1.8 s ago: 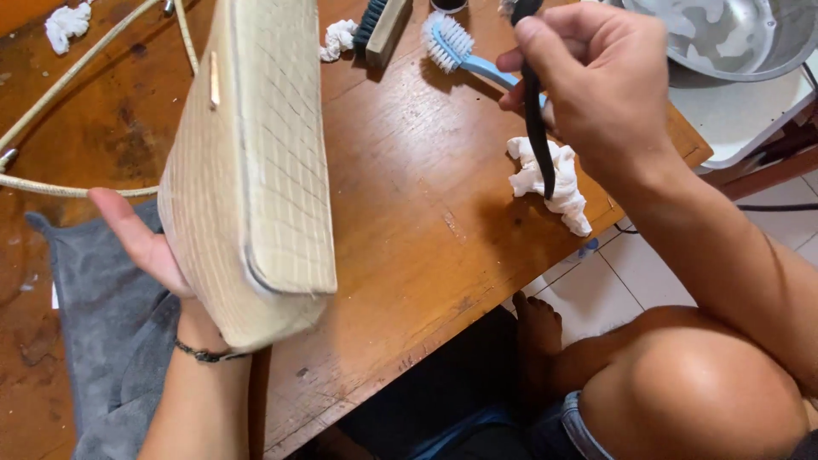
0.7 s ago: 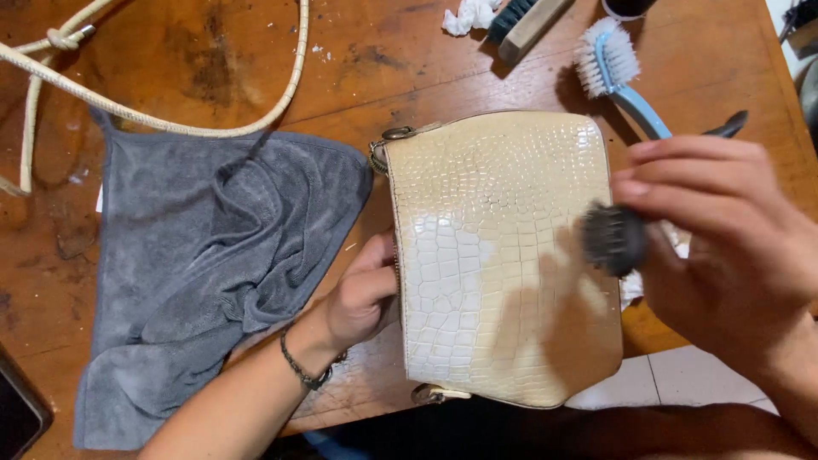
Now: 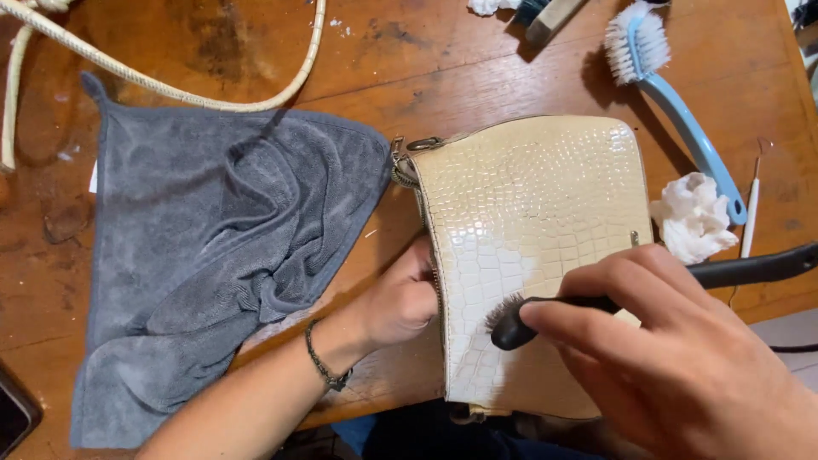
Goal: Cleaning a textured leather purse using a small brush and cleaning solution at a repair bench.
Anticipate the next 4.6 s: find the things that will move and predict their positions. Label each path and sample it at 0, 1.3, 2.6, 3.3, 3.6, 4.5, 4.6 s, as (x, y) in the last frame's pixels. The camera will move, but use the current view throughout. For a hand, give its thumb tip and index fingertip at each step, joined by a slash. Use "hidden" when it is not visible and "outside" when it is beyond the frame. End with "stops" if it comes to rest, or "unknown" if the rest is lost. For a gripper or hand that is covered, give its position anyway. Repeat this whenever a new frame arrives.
cream crocodile-textured leather purse: (530, 256) (520, 224) (514, 223) stops
black-handled wire brush: (677, 280) (702, 250) (654, 274) (660, 246) (616, 205) (612, 212) (596, 221)
left hand: (482, 293)/(512, 257) (462, 232)/(495, 236) (471, 242)/(506, 241) (470, 245)/(503, 240) (475, 246)/(508, 251) (474, 255)/(502, 260) (477, 252)/(506, 258)
right hand: (566, 340)/(534, 309) (542, 310)/(518, 274) (538, 314)/(502, 286) (577, 334)/(532, 302) (555, 313)/(513, 295) (539, 321)/(496, 300) (539, 319)/(496, 296)

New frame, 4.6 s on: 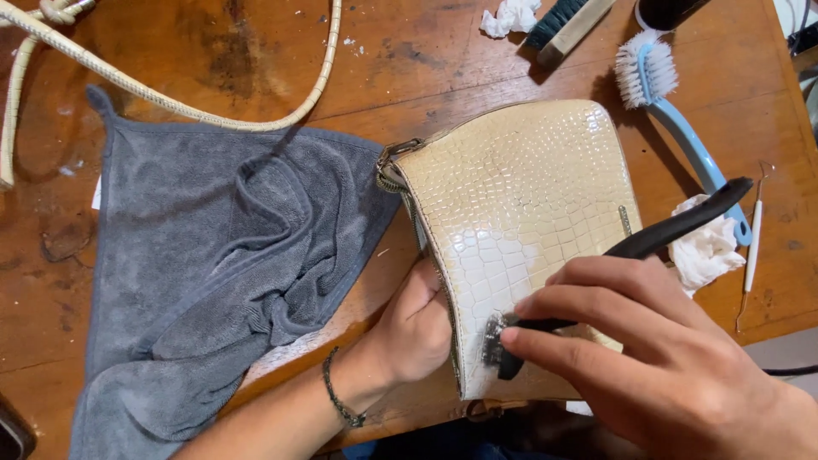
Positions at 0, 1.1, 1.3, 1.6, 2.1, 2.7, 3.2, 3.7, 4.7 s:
black-handled wire brush: (622, 252) (639, 243) (656, 248) (652, 252) (645, 247) (662, 231) (648, 235) (640, 243) (635, 249)
left hand: (493, 275)/(522, 282) (493, 280)/(522, 283) (492, 280)/(528, 282) (492, 282)/(531, 274) (490, 280)/(528, 262) (490, 278)/(532, 265) (494, 283)/(530, 287) (494, 286)/(526, 288) (496, 284)/(534, 270)
right hand: (565, 352)/(517, 324) (568, 341)/(522, 312) (569, 350)/(520, 318) (574, 355)/(522, 320) (572, 365)/(522, 317) (576, 321)/(529, 307) (570, 331)/(523, 313) (565, 340)/(517, 319) (575, 351)/(524, 326)

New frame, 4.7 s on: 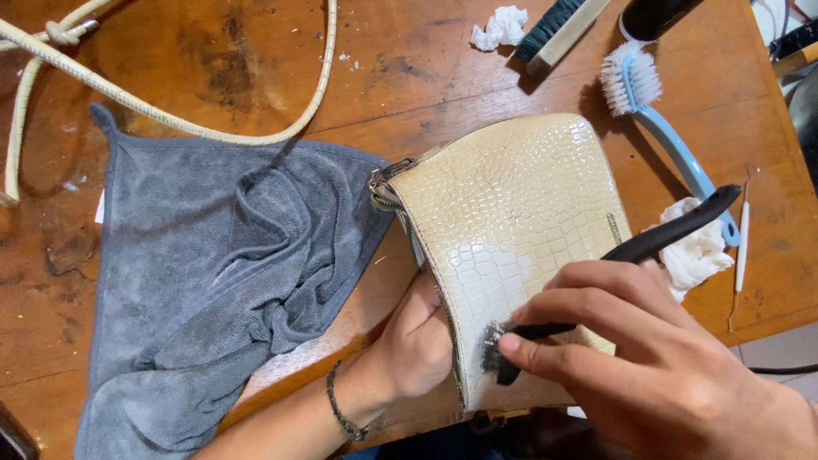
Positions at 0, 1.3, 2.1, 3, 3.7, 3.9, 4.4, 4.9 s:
cream crocodile-textured leather purse: (516, 258) (517, 259) (518, 259) (519, 260) (524, 265) (531, 267) (527, 252) (528, 253)
black-handled wire brush: (619, 257) (629, 255) (617, 252) (666, 217) (618, 244) (655, 242) (615, 262) (663, 234)
left hand: (490, 292)/(526, 278) (487, 293)/(526, 288) (489, 294)/(526, 289) (490, 292)/(530, 276) (469, 291)/(505, 298) (447, 323)/(485, 298) (495, 286)/(497, 304) (449, 271)/(434, 321)
right hand: (565, 355)/(516, 332) (557, 356)/(520, 332) (555, 360)/(511, 333) (570, 318)/(525, 309) (645, 238)/(630, 230) (686, 232)/(686, 223) (644, 250)/(640, 239) (661, 238)/(662, 202)

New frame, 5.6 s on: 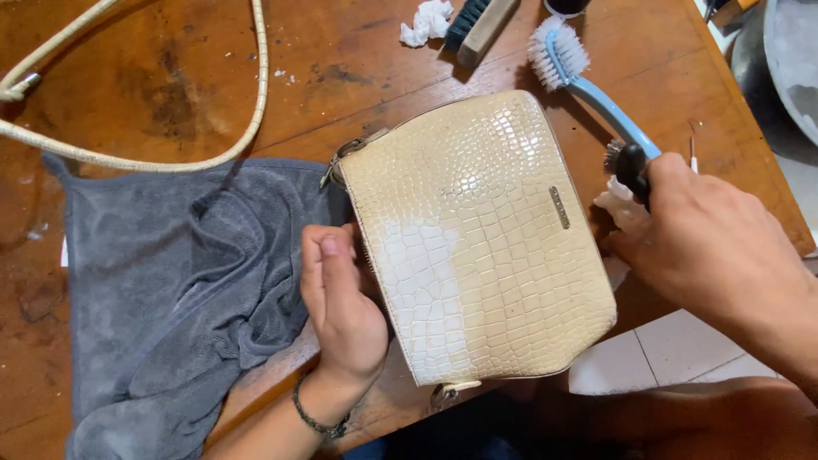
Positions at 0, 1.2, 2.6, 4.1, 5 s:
cream crocodile-textured leather purse: (473, 243) (481, 239) (494, 251) (494, 252) (509, 249)
black-handled wire brush: (636, 175) (534, 278) (545, 301) (528, 252) (611, 259)
large crumpled white tissue: (622, 208) (329, 265) (369, 305) (394, 323) (402, 315)
left hand: (326, 242)/(347, 264) (357, 284)/(335, 227) (432, 327)/(423, 317) (446, 347)/(443, 330) (452, 331)/(442, 310)
right hand: (615, 204)/(666, 200) (516, 291)/(506, 268) (540, 330)/(509, 309) (536, 342)/(505, 287) (507, 399)/(516, 344)

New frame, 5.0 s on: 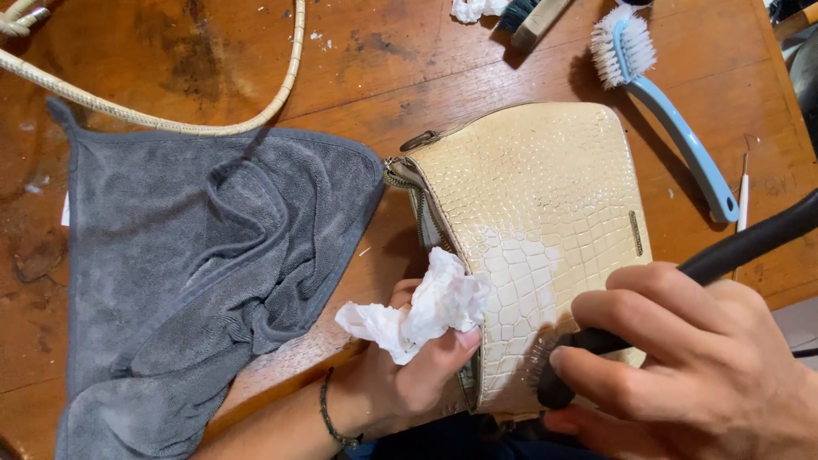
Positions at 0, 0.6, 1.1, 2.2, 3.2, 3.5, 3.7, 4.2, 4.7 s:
black-handled wire brush: (684, 277) (696, 342) (716, 345) (724, 355) (698, 358) (707, 364) (707, 368) (702, 313) (716, 349)
large crumpled white tissue: (424, 310) (441, 326) stops
left hand: (472, 331)/(461, 308) (482, 350)/(458, 367) (487, 343)/(453, 364) (492, 349)/(450, 364) (491, 346)/(457, 365) (492, 348)/(467, 368) (492, 347)/(462, 366) (488, 349)/(474, 361) (492, 342)/(457, 368)
right hand: (546, 415)/(564, 358) (565, 387)/(530, 354) (584, 400)/(524, 381) (574, 374)/(536, 351) (595, 398)/(537, 370) (602, 392)/(539, 367) (608, 379)/(537, 368) (560, 395)/(539, 353) (553, 414)/(530, 359)

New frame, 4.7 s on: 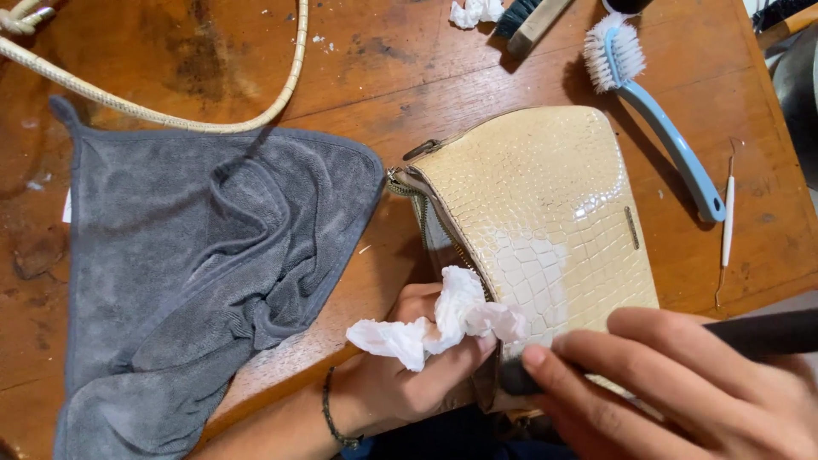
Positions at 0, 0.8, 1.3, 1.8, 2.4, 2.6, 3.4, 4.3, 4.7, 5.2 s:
cream crocodile-textured leather purse: (534, 252) (545, 252) (541, 254) (544, 254) (545, 254) (548, 255) (511, 192) (491, 186) stops
black-handled wire brush: (709, 336) (615, 371) (591, 386) (590, 400) (607, 387) (607, 391) (571, 293) (587, 320) (593, 322) (597, 321)
large crumpled white tissue: (444, 321) (444, 280) (444, 283) (439, 280) (439, 280) (442, 281) (386, 235) (424, 298) (429, 319) (438, 319)
left hand: (494, 334)/(460, 360) (506, 340)/(541, 291) (499, 349)/(521, 295) (505, 352)/(529, 305) (508, 351)/(529, 305) (513, 350)/(536, 301) (456, 277)/(450, 237) (492, 313)/(495, 302) (488, 324)/(480, 294) (485, 333)/(496, 298)
right hand: (554, 402)/(532, 348) (592, 384)/(591, 323) (564, 402)/(560, 322) (567, 406)/(574, 320) (576, 409)/(577, 328) (579, 409)/(577, 329) (550, 309)/(521, 231) (565, 338)/(532, 281) (569, 343)/(546, 290) (565, 335)/(546, 284)

